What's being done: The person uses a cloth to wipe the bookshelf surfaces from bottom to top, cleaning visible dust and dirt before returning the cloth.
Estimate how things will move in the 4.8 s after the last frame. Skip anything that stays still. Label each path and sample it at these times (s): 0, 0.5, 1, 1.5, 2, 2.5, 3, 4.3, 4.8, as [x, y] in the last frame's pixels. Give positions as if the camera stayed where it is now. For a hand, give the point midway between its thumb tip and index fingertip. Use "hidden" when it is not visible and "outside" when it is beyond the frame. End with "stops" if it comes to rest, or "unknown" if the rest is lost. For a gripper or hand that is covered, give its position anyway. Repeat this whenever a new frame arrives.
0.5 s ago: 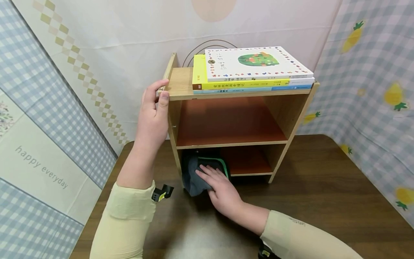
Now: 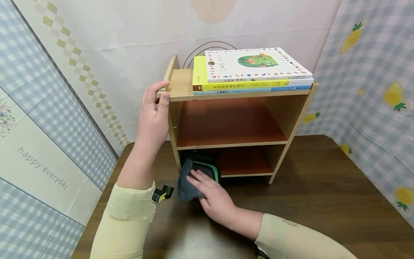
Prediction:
dark gray and green cloth: [199, 178] [197, 179] [197, 181] [197, 182] [197, 185] [195, 190] [195, 197] [205, 205] [204, 205]
right hand: [194, 185] [188, 192] [186, 194] [184, 193] [186, 194] [186, 196] [190, 201] [198, 213] [199, 207]

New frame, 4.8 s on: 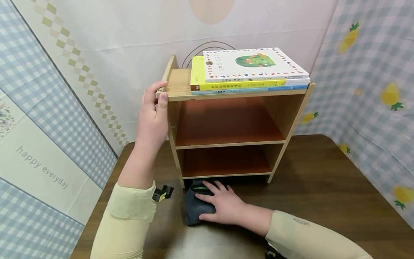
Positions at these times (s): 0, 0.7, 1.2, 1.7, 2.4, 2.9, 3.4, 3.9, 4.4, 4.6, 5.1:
dark gray and green cloth: [202, 204] [202, 204] [201, 201] [201, 202] [214, 197] [230, 174] [248, 160] [257, 159] stops
right hand: [198, 206] [198, 205] [200, 206] [202, 206] [221, 205] [237, 182] [255, 165] [258, 163] [251, 167] [252, 168] [253, 161]

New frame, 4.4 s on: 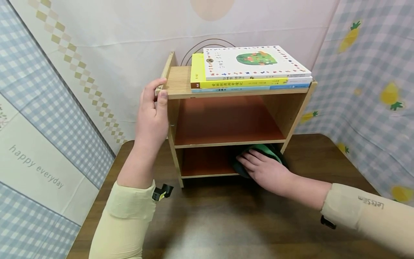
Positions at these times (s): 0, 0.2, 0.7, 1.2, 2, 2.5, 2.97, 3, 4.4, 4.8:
dark gray and green cloth: [257, 159] [257, 159] [257, 156] [258, 155] [254, 154] [251, 155] [244, 156] [243, 156] [242, 158] [238, 160]
right hand: [251, 167] [251, 167] [252, 161] [256, 163] [247, 162] [243, 158] [233, 159] [234, 158] [227, 162] [221, 164]

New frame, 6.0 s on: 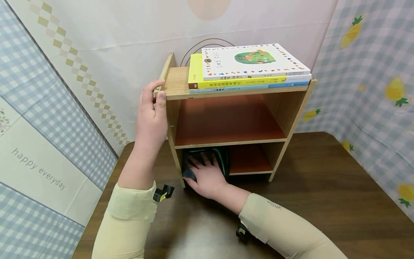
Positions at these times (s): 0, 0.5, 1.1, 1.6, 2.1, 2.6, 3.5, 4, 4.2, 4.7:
dark gray and green cloth: [206, 163] [205, 162] [199, 160] [192, 160] [188, 163] [191, 163] [198, 165] stops
right hand: [187, 170] [188, 167] [189, 159] [186, 157] [183, 163] [189, 164] [186, 174] [191, 170] [192, 171] [197, 174]

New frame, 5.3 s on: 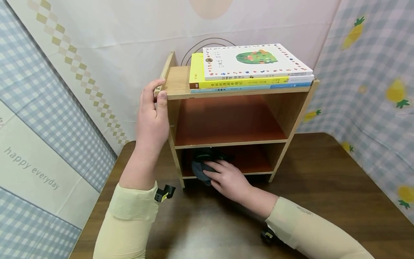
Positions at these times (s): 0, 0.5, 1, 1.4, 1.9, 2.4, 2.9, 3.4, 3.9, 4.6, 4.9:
dark gray and green cloth: [208, 166] [223, 169] [235, 175] [242, 175] [252, 176] [263, 175] [280, 171] [305, 161] [303, 150] [291, 149] [289, 153]
right hand: [208, 177] [222, 181] [235, 188] [244, 191] [253, 193] [264, 196] [280, 194] [302, 185] [301, 169] [286, 161] [286, 164]

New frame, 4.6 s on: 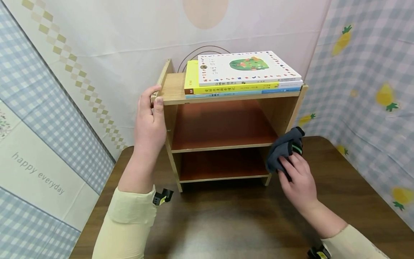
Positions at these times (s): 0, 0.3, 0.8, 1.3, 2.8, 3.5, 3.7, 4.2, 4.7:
dark gray and green cloth: [285, 152] [283, 155] [282, 158] [281, 166] [284, 168] [294, 155] [286, 151] [265, 146] [261, 140]
right hand: [280, 163] [280, 166] [278, 170] [276, 176] [280, 181] [290, 171] [282, 168] [258, 164] [253, 155]

